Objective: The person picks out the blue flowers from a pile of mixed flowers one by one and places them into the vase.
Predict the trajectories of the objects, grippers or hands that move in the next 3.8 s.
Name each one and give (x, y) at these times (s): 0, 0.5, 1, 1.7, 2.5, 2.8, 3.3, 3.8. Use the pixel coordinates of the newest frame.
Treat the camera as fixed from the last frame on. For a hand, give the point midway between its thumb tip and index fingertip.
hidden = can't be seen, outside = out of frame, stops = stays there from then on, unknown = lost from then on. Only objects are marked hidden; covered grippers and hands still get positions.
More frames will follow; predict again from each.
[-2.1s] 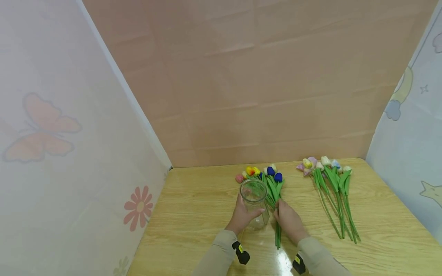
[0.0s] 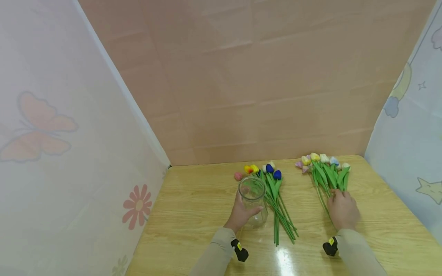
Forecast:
pink tulip: (267, 202) (267, 202) (268, 202) (268, 192) (324, 179) (331, 183) stops
right hand: (336, 197) (300, 196) (279, 212) (281, 200) (331, 189) (340, 194) (344, 202) (318, 196)

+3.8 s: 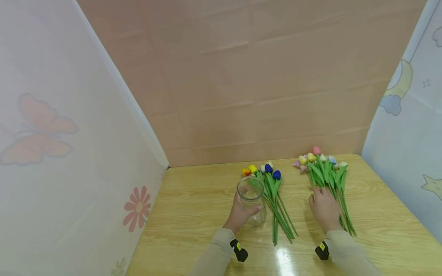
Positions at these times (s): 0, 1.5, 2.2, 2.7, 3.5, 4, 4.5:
orange tulip: (269, 201) (287, 179) (325, 184) (326, 186) stops
right hand: (316, 195) (295, 188) (330, 190) (333, 197) (294, 194) (281, 214) (280, 204)

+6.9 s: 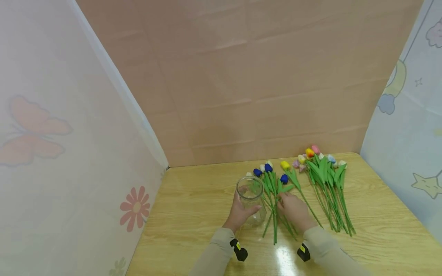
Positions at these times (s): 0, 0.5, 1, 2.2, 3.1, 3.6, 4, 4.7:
white tulip: (269, 204) (269, 204) (269, 202) (308, 191) (306, 192) (306, 192) (306, 192) hidden
blue tulip with white stamens: (276, 202) (276, 202) (276, 202) (276, 202) (276, 202) (276, 200) (282, 189) (282, 175)
left hand: (256, 196) (256, 197) (256, 196) (255, 196) (257, 197) (256, 197) (256, 197) (246, 191)
right hand: (283, 203) (277, 212) (275, 204) (315, 198) (287, 202) (283, 203) (286, 187) (288, 170)

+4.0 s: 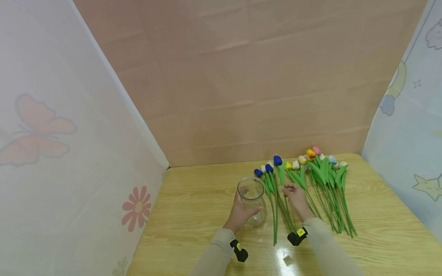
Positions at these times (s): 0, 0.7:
blue tulip with white stamens: (283, 189) (285, 176)
left hand: (257, 198) (247, 192)
right hand: (287, 188) (290, 171)

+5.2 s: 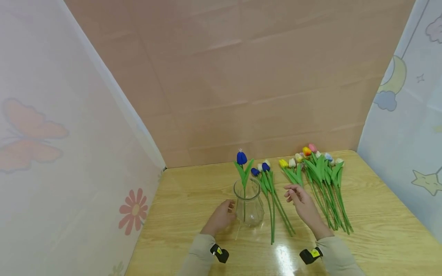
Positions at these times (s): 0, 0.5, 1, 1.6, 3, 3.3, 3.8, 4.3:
blue tulip: (276, 195) (276, 195) (275, 194) (276, 193) (269, 183) (263, 186) (224, 166) (234, 177)
left hand: (240, 210) (250, 201) (252, 198) unknown
right hand: (292, 191) (283, 200) (280, 201) (281, 195) (277, 189) (272, 195) (286, 191) (289, 193)

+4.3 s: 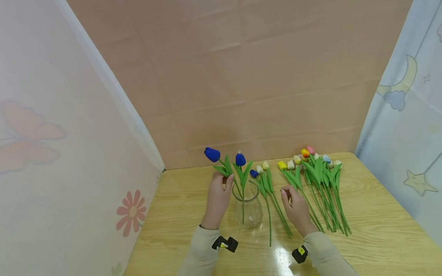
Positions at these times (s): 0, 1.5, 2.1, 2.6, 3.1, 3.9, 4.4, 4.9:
blue tulip: (232, 178) (238, 185) stops
white tulip: (271, 195) (271, 195) (271, 195) (273, 194) (291, 177) (306, 187) stops
left hand: (236, 175) (252, 197) stops
right hand: (287, 194) (282, 202) (279, 207) (280, 202) (296, 184) (313, 196) (294, 194) (284, 206)

